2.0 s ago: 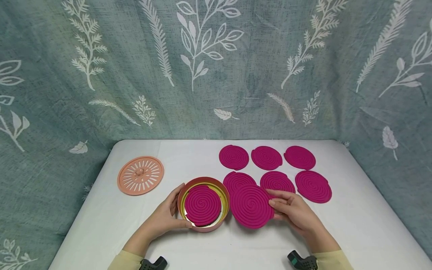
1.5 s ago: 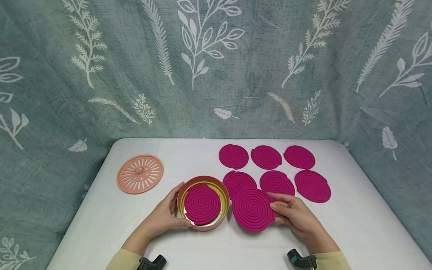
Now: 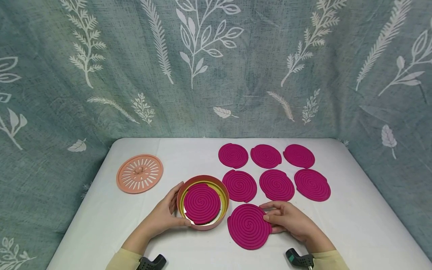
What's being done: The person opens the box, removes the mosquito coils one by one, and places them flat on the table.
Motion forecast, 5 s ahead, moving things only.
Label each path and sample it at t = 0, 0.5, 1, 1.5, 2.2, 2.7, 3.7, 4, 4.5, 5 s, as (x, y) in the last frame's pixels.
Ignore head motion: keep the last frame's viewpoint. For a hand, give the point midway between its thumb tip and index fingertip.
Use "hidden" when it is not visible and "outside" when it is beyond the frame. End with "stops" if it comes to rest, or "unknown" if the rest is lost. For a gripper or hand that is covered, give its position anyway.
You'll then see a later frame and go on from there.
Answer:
right hand: (266, 209) (265, 210) (266, 209) (270, 207) (271, 205) (272, 202) (263, 179) (255, 176) (245, 174) (234, 175)

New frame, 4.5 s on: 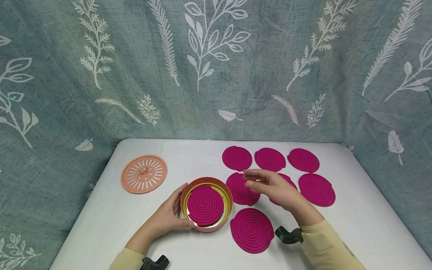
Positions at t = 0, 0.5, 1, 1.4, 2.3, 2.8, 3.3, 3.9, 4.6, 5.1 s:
right hand: (249, 177) (238, 178) (226, 181) (219, 182) (208, 186) (210, 184) (212, 178) (213, 178) (215, 180) (216, 184)

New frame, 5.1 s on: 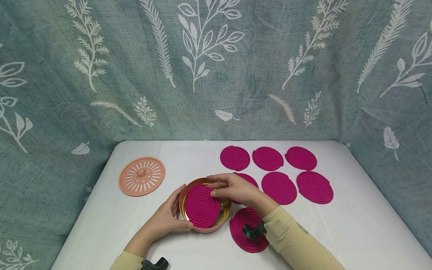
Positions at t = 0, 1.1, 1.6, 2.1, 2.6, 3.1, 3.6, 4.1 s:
magenta mosquito coil: (203, 206) (203, 207) (204, 202) (209, 195) (221, 192) (236, 192) (250, 194) (263, 199)
right hand: (214, 184) (217, 191) (219, 187) (226, 183) (239, 180) (255, 182) (270, 186) (283, 191)

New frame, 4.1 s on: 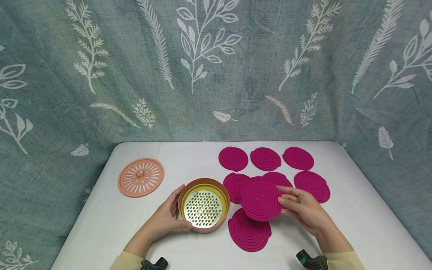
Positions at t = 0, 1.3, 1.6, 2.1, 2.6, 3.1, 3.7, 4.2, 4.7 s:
magenta mosquito coil: (261, 199) (284, 213) (288, 214) (293, 218) (294, 225) stops
right hand: (281, 191) (302, 205) (307, 206) (309, 208) (309, 214) (310, 215) (312, 216) (315, 215) (316, 215)

